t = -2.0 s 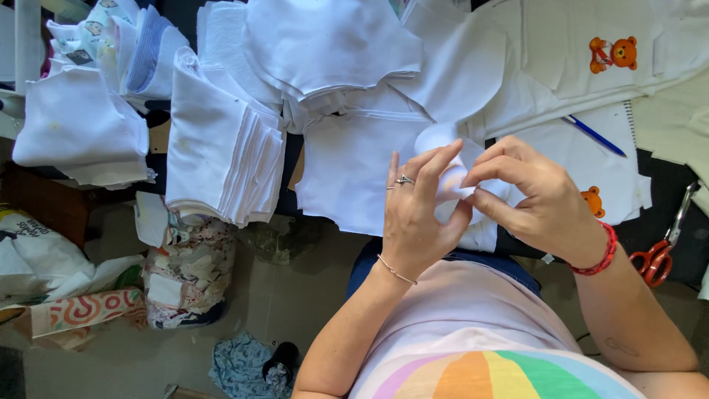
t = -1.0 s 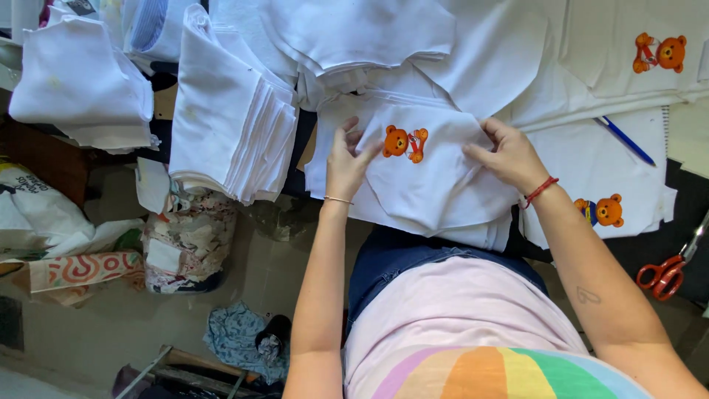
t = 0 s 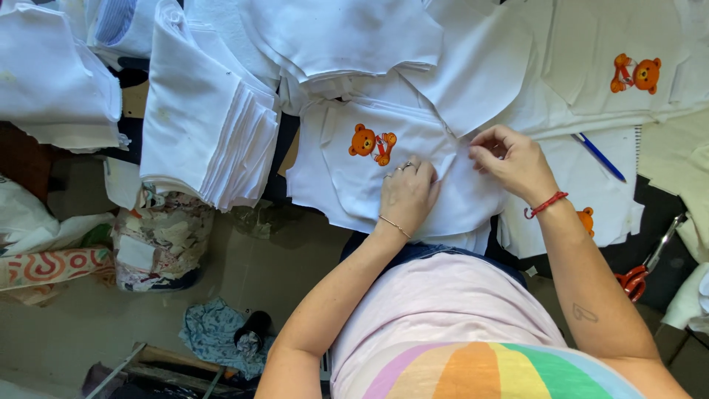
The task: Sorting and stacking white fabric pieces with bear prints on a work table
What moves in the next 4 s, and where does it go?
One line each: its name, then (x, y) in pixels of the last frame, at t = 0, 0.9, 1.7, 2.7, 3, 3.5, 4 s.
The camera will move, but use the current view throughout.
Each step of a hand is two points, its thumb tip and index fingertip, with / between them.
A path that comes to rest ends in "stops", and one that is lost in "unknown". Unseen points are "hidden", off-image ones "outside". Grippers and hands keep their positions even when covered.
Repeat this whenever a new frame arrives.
white fabric piece with red-scarf bear print: (382, 157) (365, 126) stops
plain white rounded fabric panel: (346, 31) (342, 13) (338, 16) (408, 123) (387, 163) (391, 179) (391, 179)
small white fabric sleeve piece: (479, 69) (479, 69) (479, 69) (479, 69) (479, 69) (479, 69) (494, 55)
left hand: (442, 186)/(431, 180) (430, 62)/(422, 56) (433, 50)/(428, 50) (271, 127)/(293, 88) (295, 188)/(301, 195) (332, 183)/(323, 177) (496, 106)/(489, 95)
right hand: (473, 152)/(473, 146) (484, 170)/(482, 159) (467, 156)/(465, 150) (477, 132)/(468, 100) (450, 181)/(457, 160) (487, 160)/(503, 124) (518, 92)/(522, 83)

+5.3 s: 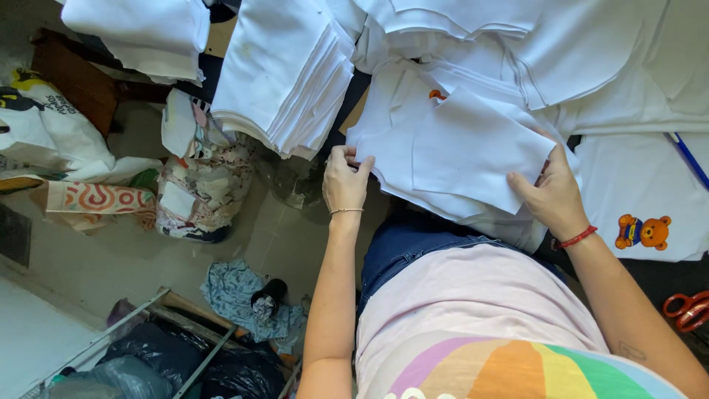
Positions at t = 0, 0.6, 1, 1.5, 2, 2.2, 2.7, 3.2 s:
white fabric piece with red-scarf bear print: (436, 94) (436, 94) (477, 148) (509, 167) outside hidden hidden hidden
white fabric piece with red-scarf bear print: (681, 50) (681, 50) (681, 50) (681, 50) (681, 50) (681, 50) outside outside
left hand: (370, 157)/(355, 153) (370, 154)/(357, 155) (490, 217)/(477, 206) (489, 162)/(472, 147) (695, 237)/outside (644, 209)/(660, 194) (615, 194)/(628, 180) (653, 143)/outside
right hand: (514, 173)/(536, 129) (476, 164)/(467, 152) (506, 162)/(507, 130) (558, 184)/(604, 139) outside outside outside outside

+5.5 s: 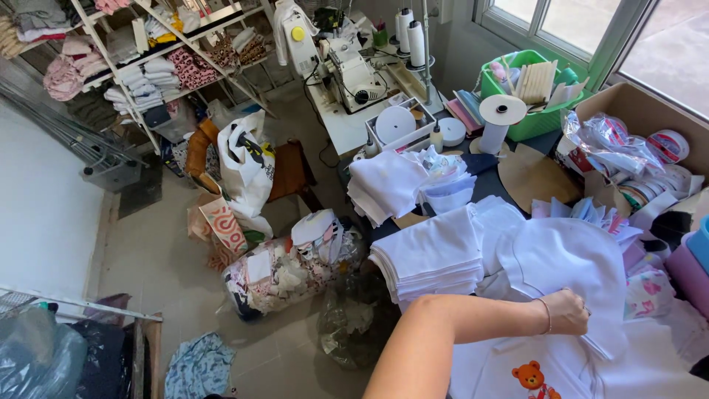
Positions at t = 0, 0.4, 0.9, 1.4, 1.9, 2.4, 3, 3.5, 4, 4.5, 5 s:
plain white rounded fabric panel: (567, 272) (566, 268) (642, 282) outside outside outside outside outside outside outside (466, 386)
small white fabric sleeve piece: (659, 360) (659, 360) (659, 360) (659, 360) (659, 360) (659, 360) (676, 394) (684, 391) (672, 392) outside outside
left hand: (574, 318)/(573, 317) (579, 316)/(575, 314) (596, 270)/(608, 270) (501, 386)/(500, 372) (470, 375)/(463, 361) outside outside outside outside (697, 386)/(699, 395) (455, 364)/(460, 355)

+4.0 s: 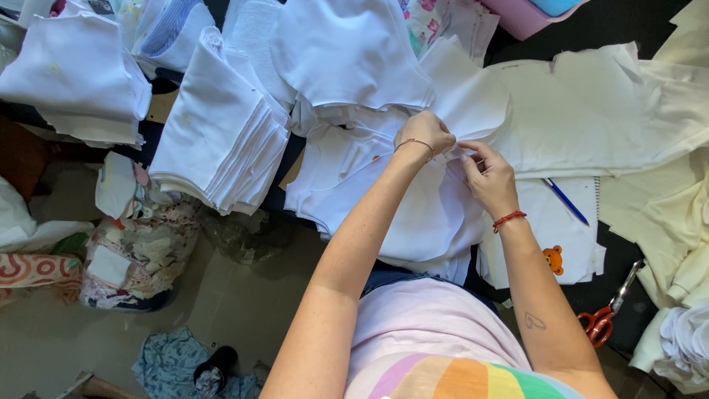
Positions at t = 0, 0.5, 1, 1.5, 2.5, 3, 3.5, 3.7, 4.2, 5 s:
white fabric piece with red-scarf bear print: (363, 158) (363, 158) (363, 158) (363, 158) (439, 207) outside hidden hidden hidden hidden
white fabric piece with blue-shirt bear print: (552, 246) (552, 246) (552, 246) (552, 246) (552, 246) (552, 246) (552, 246) (540, 247) (579, 266) (394, 184)
plain white rounded fabric panel: (412, 219) (412, 219) (342, 215) (341, 214) hidden hidden hidden hidden hidden hidden
small white fabric sleeve piece: (468, 98) (490, 66) (389, 201) (397, 204) hidden hidden hidden hidden hidden hidden
left hand: (452, 144)/(450, 143) (475, 86)/(480, 93) (311, 219)/(309, 209) (304, 210)/(294, 206) (416, 221)/(401, 202) (523, 253)/(534, 241) (492, 245)/(492, 231) (495, 241)/(495, 229) (593, 252)/(600, 258) (344, 146)/(344, 141)
right hand: (464, 157)/(460, 145) (479, 146)/(480, 135) (430, 205)/(430, 193) (447, 219)/(451, 196) (474, 210)/(502, 185) outside outside (591, 259)/(610, 252) (620, 268)/(636, 252) (449, 197)/(442, 177)

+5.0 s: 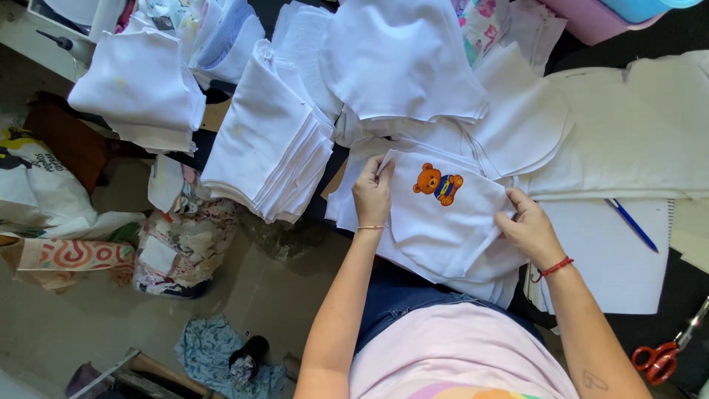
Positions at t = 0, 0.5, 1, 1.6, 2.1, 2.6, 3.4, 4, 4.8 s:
white fabric piece with blue-shirt bear print: (441, 205) (408, 157) stops
plain white rounded fabric panel: (399, 61) (397, 51) (393, 58) (393, 63) (443, 182) (422, 220) (425, 212) (425, 212) (373, 224)
small white fabric sleeve piece: (521, 113) (521, 113) (521, 113) (521, 113) (521, 113) (521, 113) (527, 108) (559, 93) (444, 220)
left hand: (390, 164)/(391, 158) (469, 122)/(469, 108) (460, 121)/(456, 113) (449, 72)/(447, 76) (329, 185)/(360, 148) (336, 216)/(334, 218) (538, 161)/(543, 141) (543, 123)/(543, 123) (352, 216)/(339, 211)
right hand: (498, 219)/(491, 197) (524, 218)/(528, 184) (524, 215)/(525, 193) (473, 154)/(468, 130) (495, 203)/(484, 181) (474, 247)/(499, 197) (551, 152)/(556, 148) (570, 148)/(603, 137) (485, 240)/(489, 223)

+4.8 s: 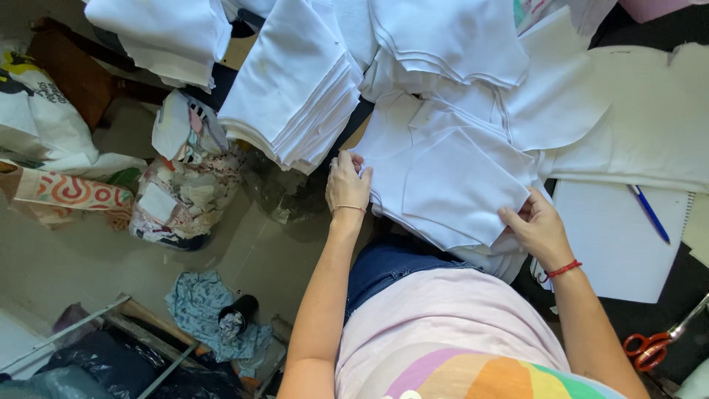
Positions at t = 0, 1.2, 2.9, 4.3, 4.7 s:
small white fabric sleeve piece: (463, 186) (492, 185) hidden hidden hidden
stack of white rounded fabric panels: (449, 40) (449, 40) (449, 40) (523, 118) (453, 175)
stack of small white sleeve pieces: (554, 89) (554, 89) (554, 89) (694, 223) (633, 198)
left hand: (371, 171)/(358, 164) (482, 234)/(476, 224) (539, 245)/(550, 231) (425, 97)/(420, 83) (364, 173)/(351, 154)
right hand: (502, 209)/(508, 194) (511, 205)/(516, 193) outside outside (678, 215)/(674, 178)

